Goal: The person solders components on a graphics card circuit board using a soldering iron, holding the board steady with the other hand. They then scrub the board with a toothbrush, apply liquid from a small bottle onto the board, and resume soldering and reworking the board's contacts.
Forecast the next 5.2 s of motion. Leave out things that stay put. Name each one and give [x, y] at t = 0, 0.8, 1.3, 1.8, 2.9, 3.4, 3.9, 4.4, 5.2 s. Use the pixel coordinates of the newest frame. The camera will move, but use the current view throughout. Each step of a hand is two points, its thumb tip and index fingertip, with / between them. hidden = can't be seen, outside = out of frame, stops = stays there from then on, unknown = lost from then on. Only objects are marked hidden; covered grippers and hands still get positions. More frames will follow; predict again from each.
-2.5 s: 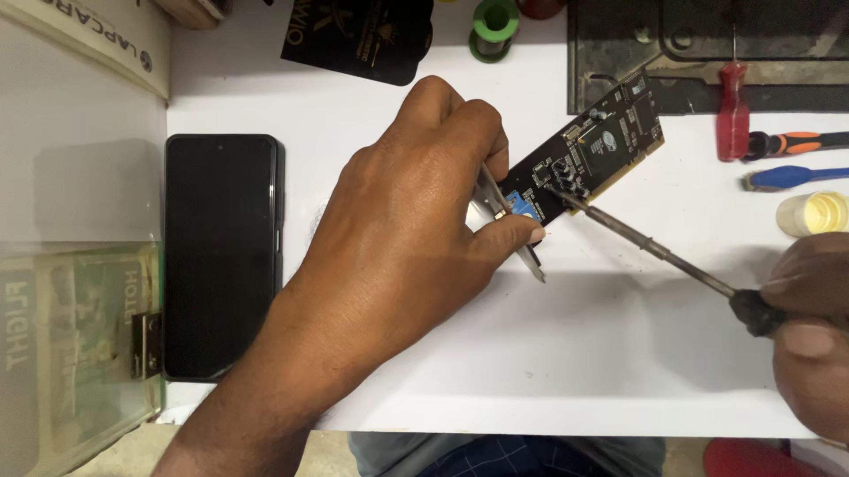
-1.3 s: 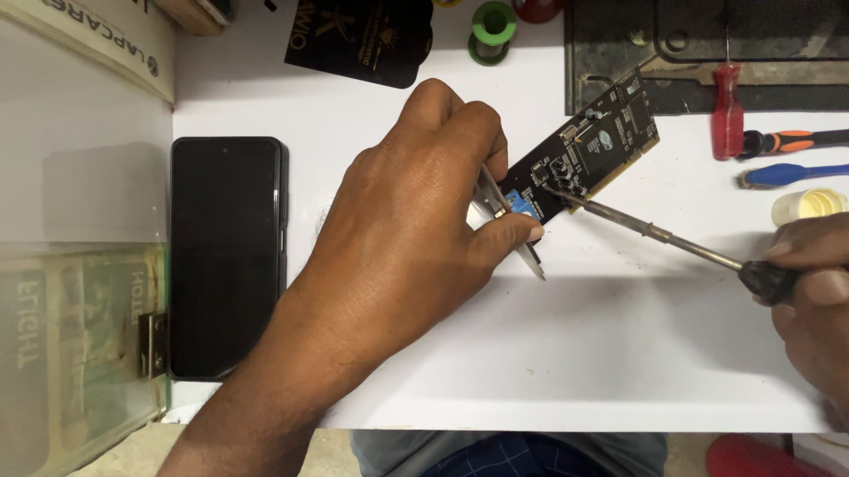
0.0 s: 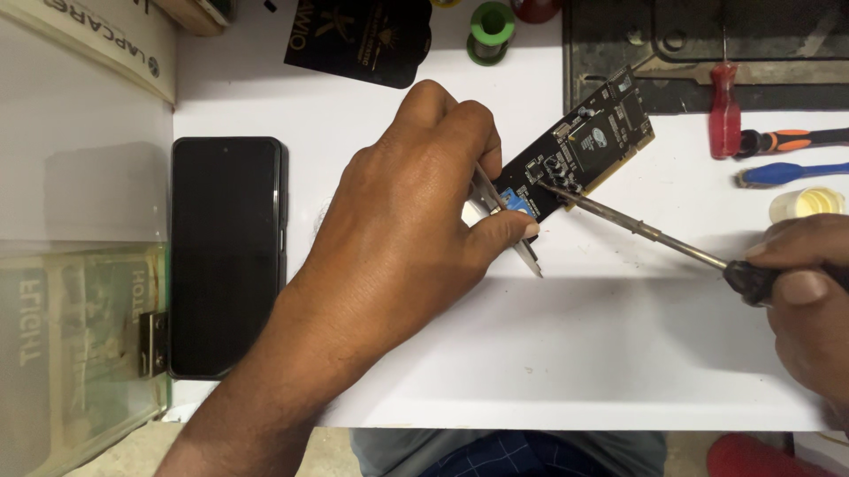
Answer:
black graphics card: [566, 158] [563, 157] [562, 158] [556, 155] [582, 222] [580, 223] [578, 221] [580, 217] [583, 215]
soldering iron: [746, 280] [741, 278] [737, 277] [720, 274] [808, 301] [738, 306] [670, 325] [677, 310] [671, 310]
left hand: [529, 230]/[486, 179] [520, 230]/[480, 180] [519, 231]/[479, 179] [508, 229]/[474, 170] [546, 338]/[560, 306] [541, 296]/[501, 188] [542, 286]/[505, 202] [543, 282]/[510, 197] [550, 284]/[514, 200]
right hand: [790, 268]/[766, 253] [790, 280]/[765, 256] [780, 276]/[760, 259] [760, 267]/[754, 253] [810, 334]/[844, 311] [717, 332]/[748, 314] [652, 372]/[657, 348] [661, 344]/[676, 318] [668, 339]/[713, 316]

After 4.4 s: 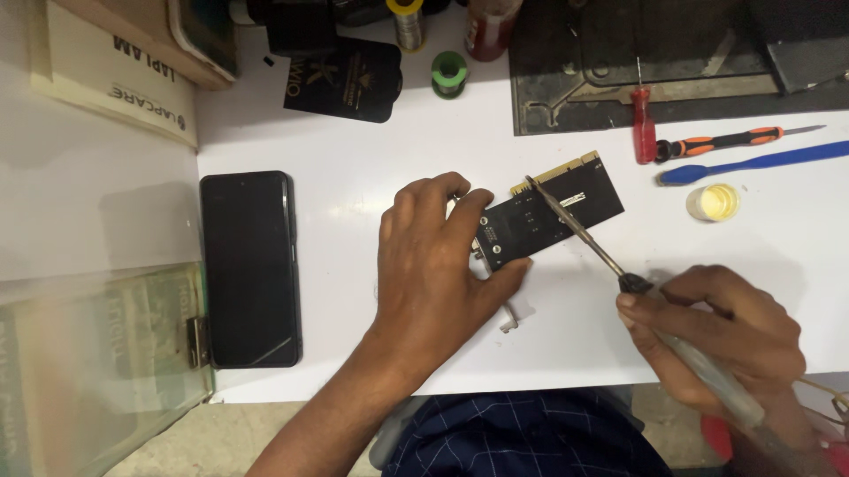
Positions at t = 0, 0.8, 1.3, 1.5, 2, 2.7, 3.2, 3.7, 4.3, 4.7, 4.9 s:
black graphics card: [545, 213] [545, 211] [546, 210] [546, 210] [544, 210] [545, 209] [544, 208] [542, 207] [524, 199] stops
soldering iron: [634, 288] [634, 288] [650, 325] [656, 290] [636, 288] [654, 292] [660, 302] [700, 305] [738, 287] [707, 307] [704, 307]
left hand: [518, 271]/[485, 199] [524, 273]/[488, 203] [528, 273]/[490, 205] [529, 270]/[491, 203] [524, 269]/[488, 199] [524, 269]/[488, 199] [524, 267]/[488, 199] [525, 268]/[486, 198] [506, 257]/[466, 192] stops
right hand: [623, 318]/[632, 295] [631, 313]/[671, 291] [635, 346]/[652, 344] [641, 336]/[660, 308] [643, 348]/[623, 312] [663, 343]/[650, 315] [658, 351]/[654, 322] [690, 364]/[689, 357] [779, 309]/[782, 283] [743, 327]/[747, 306] [734, 321]/[739, 303]

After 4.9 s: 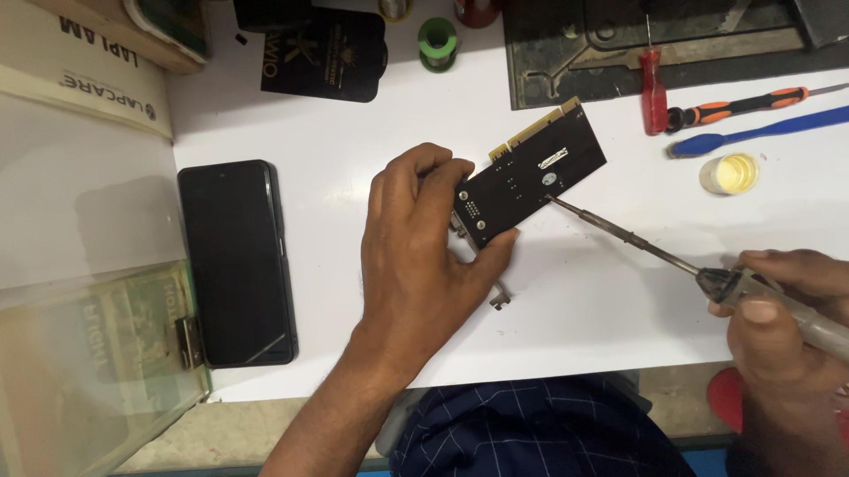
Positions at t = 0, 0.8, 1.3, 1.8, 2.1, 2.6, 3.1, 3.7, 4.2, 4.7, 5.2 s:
soldering iron: [715, 282] [706, 277] [754, 270] [574, 309] [460, 272] [501, 309] [466, 306] [483, 257] [512, 261] [476, 301] [495, 308]
blue toothbrush: [767, 130] [767, 130] [767, 130] [767, 130] [767, 130] [767, 130] [789, 123] [594, 296] [533, 354] [765, 229] [623, 241]
left hand: [509, 241]/[466, 170] [499, 239]/[457, 170] [513, 261]/[483, 247] [587, 351]/[606, 337] [478, 309]/[514, 295] [510, 363]/[519, 312] [473, 357]/[472, 310] [520, 331]/[472, 292] [484, 327]/[525, 294] [532, 376]/[490, 296] [522, 384]/[488, 311]
right hand: [747, 296]/[752, 277] [755, 293]/[758, 262] [785, 314]/[796, 271] [547, 335]/[622, 330] [569, 406]/[565, 333] [807, 151]/[823, 121] [821, 154]/[831, 148] [591, 396]/[595, 362] [514, 456]/[550, 413] [740, 308]/[730, 287] [653, 297]/[645, 248]

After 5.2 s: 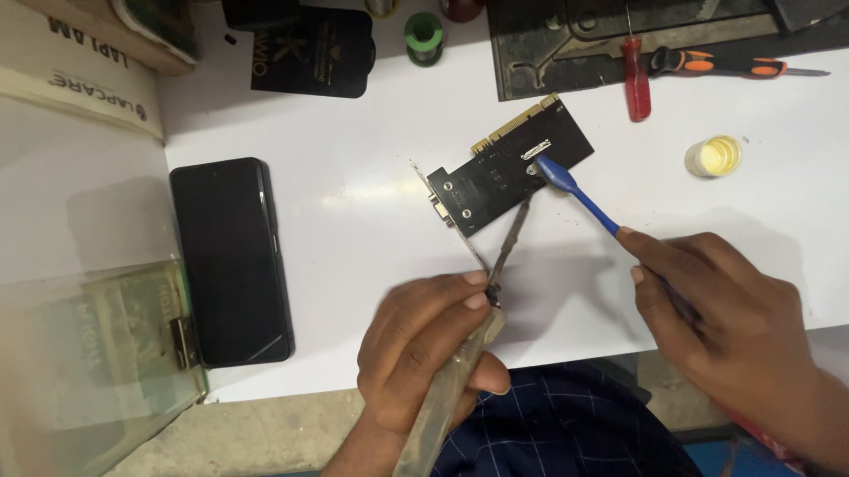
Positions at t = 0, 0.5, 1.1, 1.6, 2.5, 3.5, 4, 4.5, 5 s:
soldering iron: [490, 298] [488, 288] [484, 281] [483, 283] [463, 308] [472, 301] [494, 295] [505, 281] [512, 278]
blue toothbrush: [614, 229] [618, 228] [612, 227] [604, 198] [601, 193] [600, 193] [600, 193] [601, 193] [616, 204]
left hand: [519, 372]/[483, 301] [525, 358]/[484, 298] [506, 345]/[472, 290] [509, 356]/[477, 298] [503, 392]/[464, 330] [517, 385]/[474, 320] [538, 381]/[498, 311] [546, 365]/[509, 295] [556, 359]/[518, 291]
right hand: [646, 286]/[636, 238] [660, 298]/[641, 267] [660, 303]/[633, 242] [649, 272]/[619, 211] [635, 264]/[617, 209] [632, 265]/[614, 212] [634, 262]/[615, 209] [636, 268]/[616, 212] [662, 286]/[634, 231]

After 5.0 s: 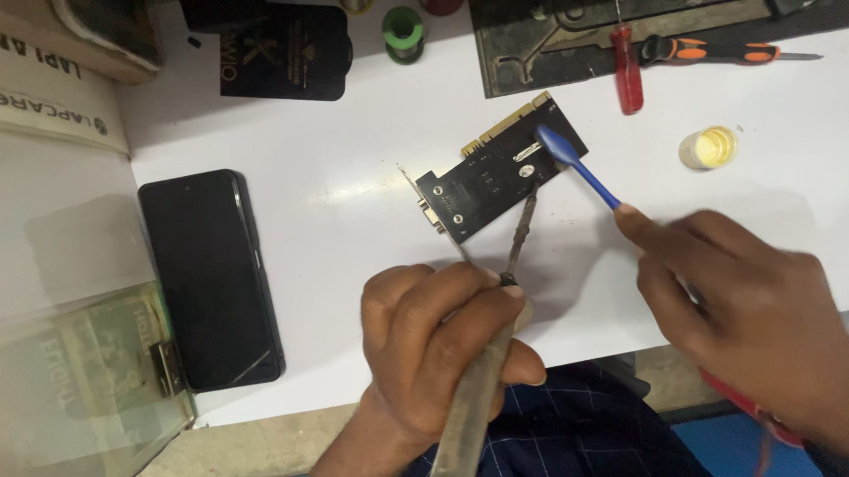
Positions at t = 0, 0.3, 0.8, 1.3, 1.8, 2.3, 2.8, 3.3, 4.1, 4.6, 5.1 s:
soldering iron: [507, 281] [507, 279] [506, 277] [510, 278] [513, 280] [513, 281] [512, 280] [511, 281] [511, 281] [492, 270] [502, 280]
blue toothbrush: [610, 200] [603, 151] [600, 155] [592, 185] [574, 162] [581, 154] [614, 152] [629, 176] [641, 208] [603, 133] [602, 99]
left hand: [556, 363]/[514, 294] [558, 362]/[515, 292] [557, 353]/[514, 291] [560, 354]/[516, 291] [567, 359]/[521, 298] [566, 354]/[521, 297] [564, 356]/[518, 295] [562, 356]/[517, 295] [561, 357]/[517, 297] [526, 342]/[495, 284] [542, 356]/[512, 300]
right hand: [657, 277]/[628, 223] [643, 225]/[619, 168] [640, 226]/[618, 167] [636, 249]/[608, 197] [616, 233]/[586, 180] [623, 215]/[596, 164] [650, 216]/[627, 167] [666, 253]/[644, 205] [684, 271]/[661, 229] [660, 168]/[624, 141] [668, 103]/[634, 71]

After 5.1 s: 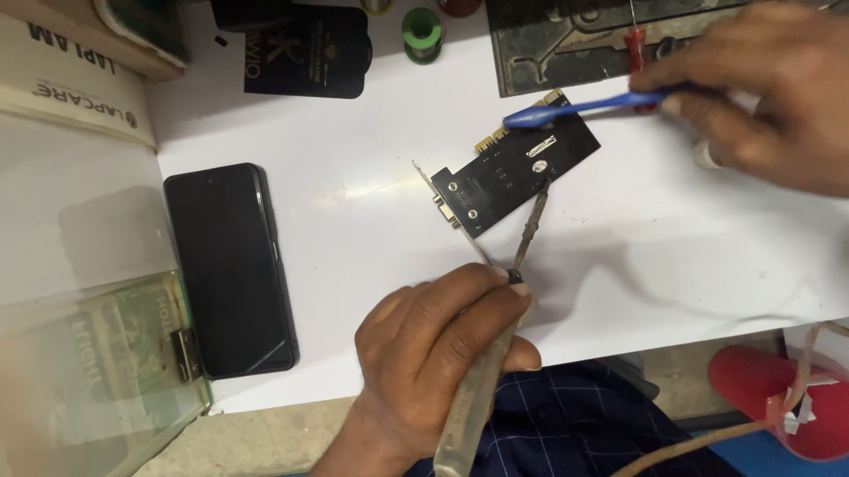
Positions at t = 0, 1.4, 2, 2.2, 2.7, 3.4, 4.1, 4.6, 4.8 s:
soldering iron: [513, 277] [513, 280] [510, 277] [512, 278] [514, 278] [512, 280] [512, 279] [498, 288] [491, 296]
blue toothbrush: [614, 102] [581, 113] [609, 124] [626, 121] [624, 117] [610, 107] [604, 109] [641, 142] [624, 197]
left hand: [553, 352]/[523, 296] [548, 351]/[521, 300] [548, 345]/[519, 294] [549, 349]/[519, 297] [550, 350]/[521, 299] [545, 351]/[520, 296] [547, 349]/[521, 297] [544, 353]/[508, 306] [541, 361]/[505, 315]
right hand: [680, 107]/[646, 74] [647, 103]/[611, 91] [667, 139]/[632, 108] [700, 137]/[661, 111] [727, 136]/[676, 90] [711, 79]/[651, 77] [704, 85]/[647, 76] [710, 173]/[672, 146] [692, 242]/[653, 192]

